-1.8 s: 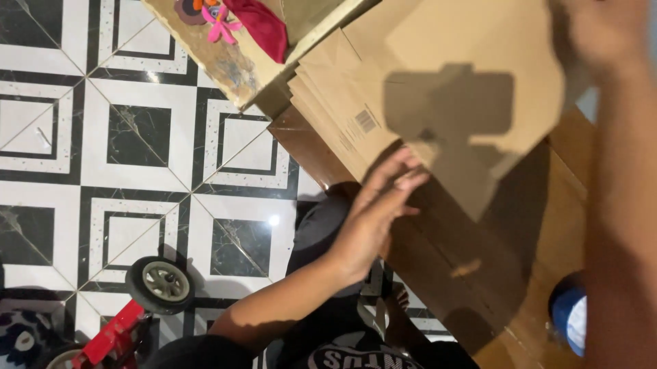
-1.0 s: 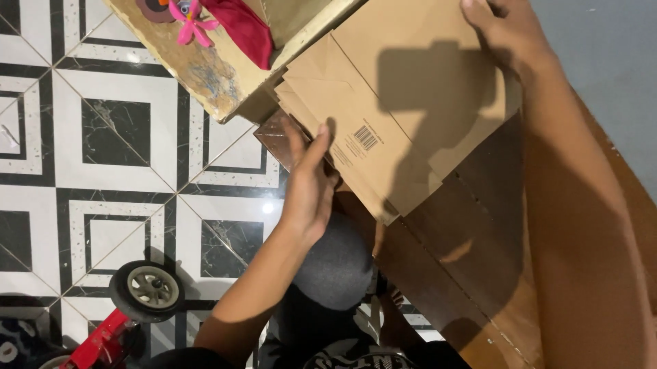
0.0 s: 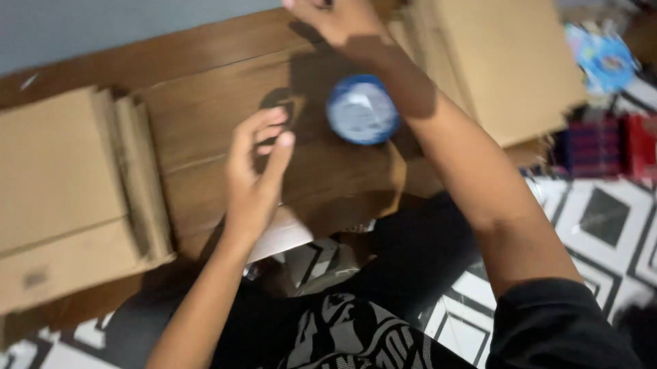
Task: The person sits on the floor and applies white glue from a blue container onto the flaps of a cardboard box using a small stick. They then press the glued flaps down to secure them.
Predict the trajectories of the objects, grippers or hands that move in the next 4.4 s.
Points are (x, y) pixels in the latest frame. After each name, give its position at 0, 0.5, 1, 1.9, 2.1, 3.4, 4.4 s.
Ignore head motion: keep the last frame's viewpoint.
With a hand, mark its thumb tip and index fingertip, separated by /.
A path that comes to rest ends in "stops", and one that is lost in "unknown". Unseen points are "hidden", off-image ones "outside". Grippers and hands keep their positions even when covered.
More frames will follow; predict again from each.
brown paper bag with barcode: (505, 59) (505, 59) (505, 108) (307, 85) (286, 80) (277, 78) (279, 83)
left hand: (288, 143)/(278, 114) (464, 115)/(448, 95) (464, 127)/(450, 103) (241, 43)/(255, 25) (199, 31)/(230, 22) (224, 143)/(234, 123) (228, 166)/(267, 132)
right hand: (293, 8)/(303, 10) (550, 94)/(565, 80) (540, 132)/(559, 124) (392, 73)/(390, 60) (357, 63)/(354, 51) (327, 156)/(326, 149) (320, 173)/(304, 125)

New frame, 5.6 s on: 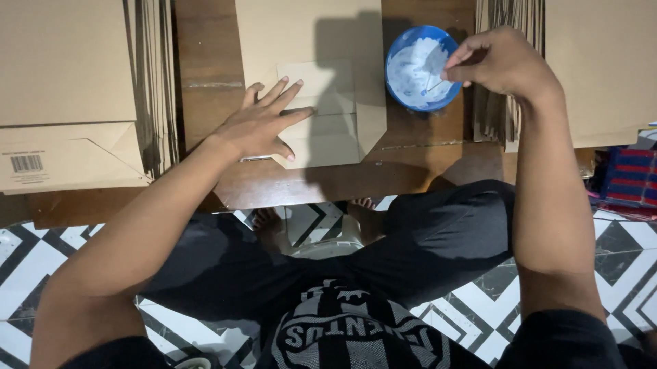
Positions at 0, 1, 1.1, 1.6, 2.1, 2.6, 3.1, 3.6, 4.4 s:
brown paper bag with barcode: (311, 67) (319, 76) (318, 76) (317, 78) (307, 83) (307, 79) (308, 77) (307, 72) (309, 80)
thin glue stick with blue tip: (441, 81) (426, 57) (424, 58) (430, 53) (369, 75) (360, 81) (361, 60) (365, 70) (357, 86)
left hand: (291, 163)/(311, 110) (291, 164)/(313, 116) (293, 165)/(314, 116) (288, 167)/(310, 117) (276, 172)/(304, 113) stops
right hand: (450, 81)/(451, 69) (443, 39)/(444, 34) (441, 39)/(442, 35) (465, 25)/(460, 25) (398, 60)/(395, 55) (378, 76)/(371, 68) (377, 56)/(373, 49) (380, 70)/(369, 67) (376, 80)/(367, 72)

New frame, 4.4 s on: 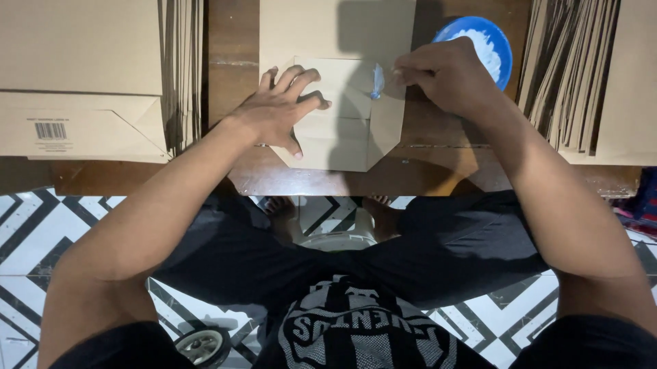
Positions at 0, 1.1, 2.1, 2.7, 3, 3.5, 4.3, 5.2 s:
thin glue stick with blue tip: (393, 77) (411, 78) (410, 73) (398, 76) (387, 80) (400, 69) (397, 73) (413, 88)
right hand: (406, 72)/(398, 63) (420, 71)/(411, 65) (425, 67)/(409, 61) (416, 95)/(411, 89) (406, 97)/(403, 93) (410, 67)/(416, 69) (403, 71)/(410, 74) (421, 84)/(427, 88)

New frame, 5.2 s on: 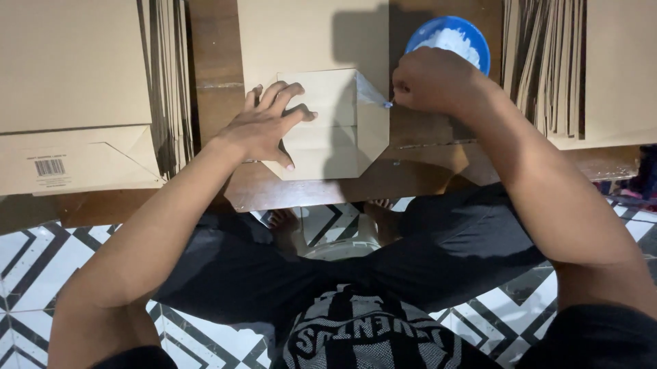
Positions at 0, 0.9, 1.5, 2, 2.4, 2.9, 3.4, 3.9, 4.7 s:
brown paper bag with barcode: (315, 74) (320, 86) (326, 74) (326, 80) (325, 78) (299, 88) (321, 82) stops
thin glue stick with blue tip: (396, 95) (406, 63) (450, 60) (446, 64) (437, 64) (462, 45) (496, 3) (284, 115) (292, 103)
left hand: (284, 174)/(310, 116) (290, 177)/(308, 124) (297, 173)/(321, 118) (299, 174)/(321, 119) (305, 174)/(325, 120) (274, 110)/(281, 89) (263, 133)/(275, 97) (270, 132)/(281, 92) (272, 142)/(275, 90)
right hand: (404, 91)/(410, 94) (433, 56)/(422, 54) (456, 53)/(453, 52) (448, 60)/(445, 53) (448, 56)/(450, 46) (476, 45)/(476, 35) outside (293, 117)/(294, 113) (302, 110)/(302, 108)

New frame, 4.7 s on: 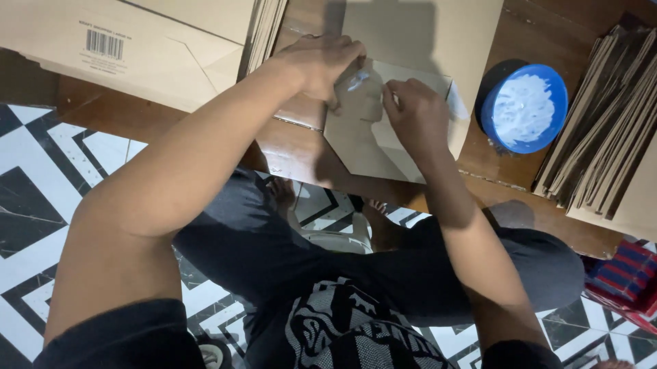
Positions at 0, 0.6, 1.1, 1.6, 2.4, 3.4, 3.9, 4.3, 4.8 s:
thin glue stick with blue tip: (382, 83) (372, 88) (362, 93) (369, 89) (397, 77) (391, 77) (382, 93) (389, 88) (391, 85)
left hand: (328, 111)/(356, 62) (328, 120)/(358, 59) (326, 120)/(364, 55) (329, 117)/(365, 51) (328, 122)/(367, 49) (327, 121)/(365, 50) (327, 117)/(362, 47) (329, 117)/(361, 49) (329, 116)/(361, 56)
right hand: (389, 93)/(390, 92) (381, 99)/(382, 98) (370, 102)/(371, 102) (379, 97)/(382, 100) (407, 84)/(407, 81) (398, 89)/(398, 86) (391, 96)/(390, 94) (398, 91)/(399, 90) (400, 91)/(398, 86)

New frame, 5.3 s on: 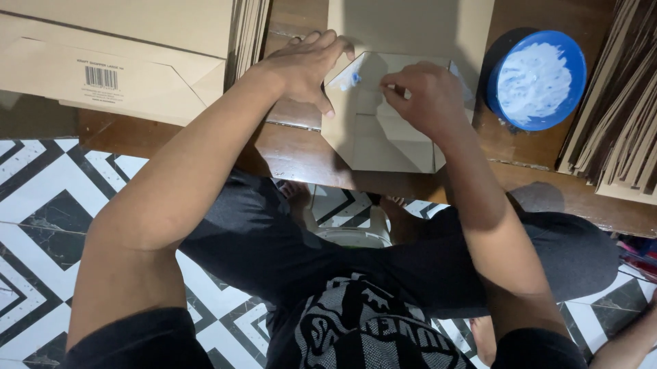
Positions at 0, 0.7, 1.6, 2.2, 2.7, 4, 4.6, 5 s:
thin glue stick with blue tip: (378, 83) (378, 83) (349, 92) (364, 89) (369, 89) (376, 86) (385, 61) (385, 67)
right hand: (391, 90)/(387, 85) (391, 86)/(387, 82) (359, 103)/(355, 97) (371, 94)/(368, 89) (375, 94)/(373, 90) (386, 88)/(383, 82) (395, 72)/(392, 65) (401, 76)/(397, 69)

